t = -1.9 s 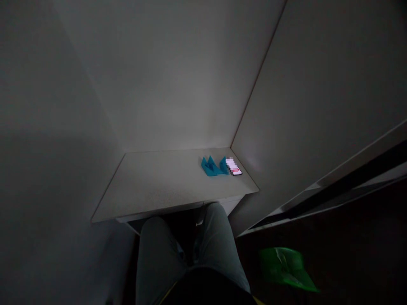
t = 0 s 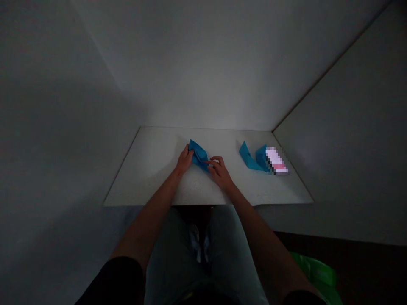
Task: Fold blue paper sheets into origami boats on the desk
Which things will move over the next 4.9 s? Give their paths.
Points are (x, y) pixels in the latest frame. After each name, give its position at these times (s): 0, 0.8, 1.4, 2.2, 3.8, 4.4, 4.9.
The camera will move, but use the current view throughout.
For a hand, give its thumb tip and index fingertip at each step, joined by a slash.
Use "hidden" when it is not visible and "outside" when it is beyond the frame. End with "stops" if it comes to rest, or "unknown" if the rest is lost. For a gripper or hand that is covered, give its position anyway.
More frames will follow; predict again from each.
blue origami paper boat: (199, 155) (205, 149) (203, 143) (202, 140) (210, 141) (205, 136) (203, 133)
left hand: (193, 149)/(195, 148) (203, 139)/(203, 142) (202, 141)/(202, 136) (200, 136)/(199, 137) (201, 139)/(199, 144) (189, 131)/(188, 136) (198, 138)/(192, 139)
right hand: (207, 167)/(204, 163) (203, 143)/(205, 141) (210, 140)/(207, 139) (203, 145)/(203, 139) (217, 134)/(211, 133) (218, 132)/(220, 136) (202, 146)/(207, 135)

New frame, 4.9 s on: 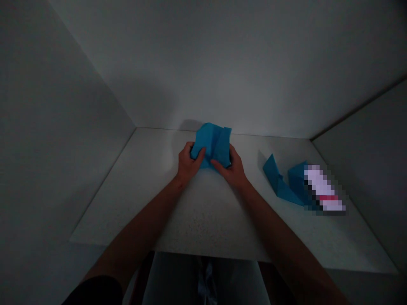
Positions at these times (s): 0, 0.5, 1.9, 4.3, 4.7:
blue origami paper boat: (212, 144) (200, 133) (161, 183) (135, 177) (135, 177)
blue origami paper boat: (279, 183) (279, 183) (279, 183) (267, 175) (218, 157)
left hand: (205, 148)/(197, 149) (185, 139)/(178, 135) (168, 185)/(164, 168) (270, 166)/(264, 160) (212, 145)/(214, 139)
right hand: (210, 162)/(218, 145) (212, 159)/(211, 159) (232, 146)/(232, 144) (231, 141)/(229, 143) unknown

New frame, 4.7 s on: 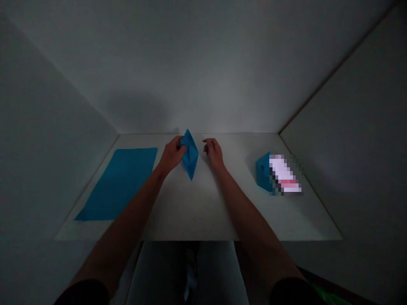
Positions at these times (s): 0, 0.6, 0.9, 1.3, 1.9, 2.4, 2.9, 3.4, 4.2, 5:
blue origami paper boat: (189, 154) (191, 163) (195, 163) (192, 158) (193, 149) (190, 151) (187, 149) (188, 153) (189, 148) (188, 145)
left hand: (186, 144)/(189, 139) (184, 154)/(188, 146) (186, 157)/(190, 145) (186, 153)/(186, 145) (189, 155)/(183, 147) (188, 153)/(181, 146) (177, 147)/(178, 150) (174, 146)/(174, 152) (172, 145)/(174, 146) (155, 137)/(160, 145)

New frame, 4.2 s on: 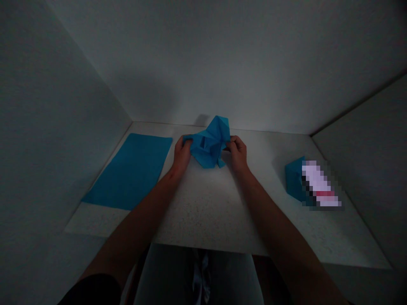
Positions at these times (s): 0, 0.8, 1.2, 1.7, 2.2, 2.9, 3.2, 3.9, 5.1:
blue origami paper boat: (209, 143) (210, 140) (189, 140) (127, 166) (133, 168) (134, 167) (135, 167) (135, 164) (133, 171)
left hand: (190, 139)/(192, 140) (174, 128)/(177, 137) (145, 130)/(149, 139) (111, 193)/(91, 190) (136, 194)/(122, 181) (147, 200)/(148, 191) (137, 203)/(141, 191) (131, 199)/(131, 185) (185, 173)/(178, 157)

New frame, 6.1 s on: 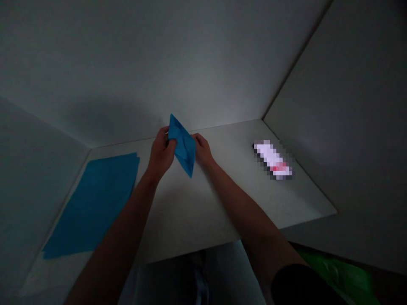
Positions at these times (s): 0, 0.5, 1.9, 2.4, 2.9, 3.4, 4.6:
blue origami paper boat: (182, 145) (182, 159) (177, 160) (167, 160) (163, 158) (173, 148) (168, 149)
left hand: (177, 140)/(177, 131) (174, 149)/(176, 146) (161, 144)/(164, 148) (146, 142)/(152, 147) (140, 144)/(147, 148) (165, 147)/(162, 149) (151, 142)/(148, 146)
right hand: (189, 133)/(189, 142) (178, 147)/(183, 143) (178, 153)/(177, 149) (178, 158)/(171, 158) (170, 166)/(171, 169) (180, 153)/(174, 143) (188, 148)/(178, 145)

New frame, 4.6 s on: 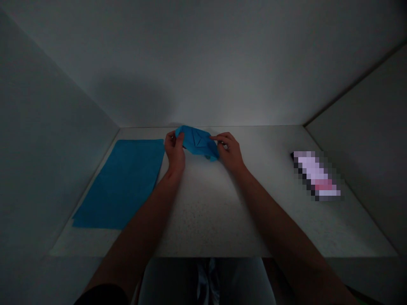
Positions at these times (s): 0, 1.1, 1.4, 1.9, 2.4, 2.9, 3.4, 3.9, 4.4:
blue origami paper boat: (198, 141) (208, 144) (205, 142) (210, 146) (218, 152) (220, 155) (209, 144) (218, 150) (210, 139)
left hand: (183, 131)/(177, 135) (202, 143)/(199, 139) (198, 137)/(199, 139) (204, 141)/(205, 141) (219, 159)/(225, 148) (218, 158)/(218, 159) (197, 139)/(191, 136) (195, 134)/(193, 139) (187, 133)/(187, 137)
right hand: (218, 144)/(208, 139) (221, 138)/(218, 131) (221, 138)/(215, 139) (209, 143)/(214, 136) (218, 143)/(218, 140) (221, 143)/(221, 142) (231, 139)/(227, 144) (251, 129)/(248, 135) (229, 132)/(226, 137)

